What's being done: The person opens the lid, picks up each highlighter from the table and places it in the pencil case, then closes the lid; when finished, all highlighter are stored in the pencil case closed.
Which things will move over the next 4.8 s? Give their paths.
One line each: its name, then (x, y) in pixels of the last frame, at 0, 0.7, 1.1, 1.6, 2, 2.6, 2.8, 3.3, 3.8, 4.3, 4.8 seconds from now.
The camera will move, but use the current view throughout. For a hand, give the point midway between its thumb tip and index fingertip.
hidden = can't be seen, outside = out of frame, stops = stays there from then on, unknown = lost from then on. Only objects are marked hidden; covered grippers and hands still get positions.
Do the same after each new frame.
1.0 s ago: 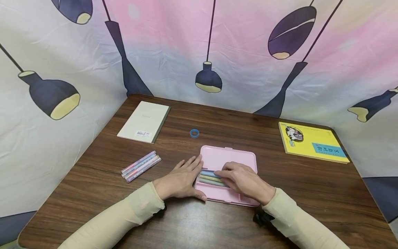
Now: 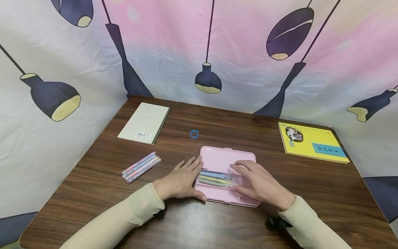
grey and white pen: (144, 171) (144, 171) (144, 171) (144, 171) (144, 171) (144, 171) (144, 171) (146, 170) (147, 171) (148, 171) (158, 167)
right hand: (227, 179) (240, 186) stops

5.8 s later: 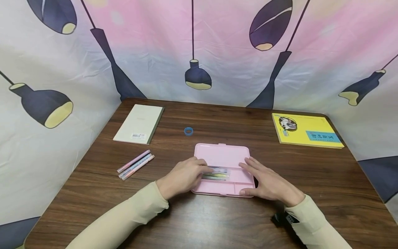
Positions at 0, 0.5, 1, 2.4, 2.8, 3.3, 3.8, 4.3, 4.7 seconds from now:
left hand: (201, 173) (204, 177) (206, 176) (204, 174) (173, 163) (140, 165) (131, 168) stops

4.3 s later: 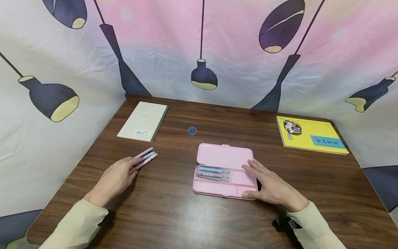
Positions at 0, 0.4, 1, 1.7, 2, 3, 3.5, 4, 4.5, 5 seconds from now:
orange and white pen: (142, 165) (143, 165) (143, 164) (164, 160) (185, 162) (219, 186) (219, 187) stops
left hand: (134, 166) (134, 167) (134, 168) (156, 162) (178, 164) (211, 188) (208, 190) stops

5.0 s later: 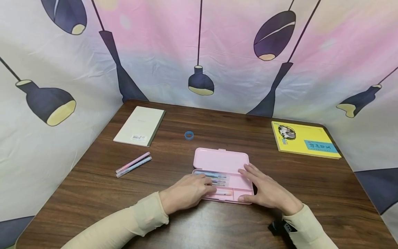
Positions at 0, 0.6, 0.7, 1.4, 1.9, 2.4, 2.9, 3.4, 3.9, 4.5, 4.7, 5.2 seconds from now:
light blue pen: (134, 167) (134, 167) (134, 167) (134, 167) (137, 165) (138, 166) (139, 167) (139, 167) (142, 165) (168, 164) (178, 166) (203, 179)
left hand: (204, 193) (180, 176) (171, 173) (137, 165) (130, 168) (130, 168) (130, 168) (130, 168) (133, 167) (160, 166) (170, 167) (195, 180)

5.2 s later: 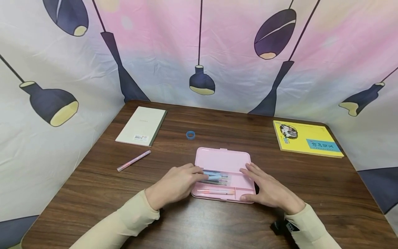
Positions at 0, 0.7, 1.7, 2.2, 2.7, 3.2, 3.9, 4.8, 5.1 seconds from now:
light blue pen: (204, 178) (213, 185) stops
left hand: (197, 180) (206, 188) (207, 190) (205, 191) (205, 191) (187, 174) (133, 158) (127, 161) (127, 161)

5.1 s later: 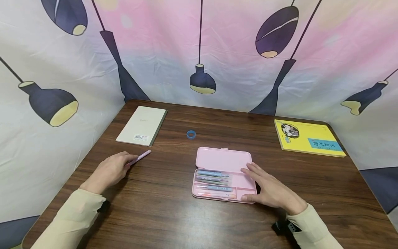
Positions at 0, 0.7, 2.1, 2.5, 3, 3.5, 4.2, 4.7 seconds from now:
pink and lilac pen: (136, 160) (136, 160) (203, 177) (218, 188) (216, 192) stops
left hand: (127, 161) (128, 161) (194, 179) (209, 190) (207, 193) stops

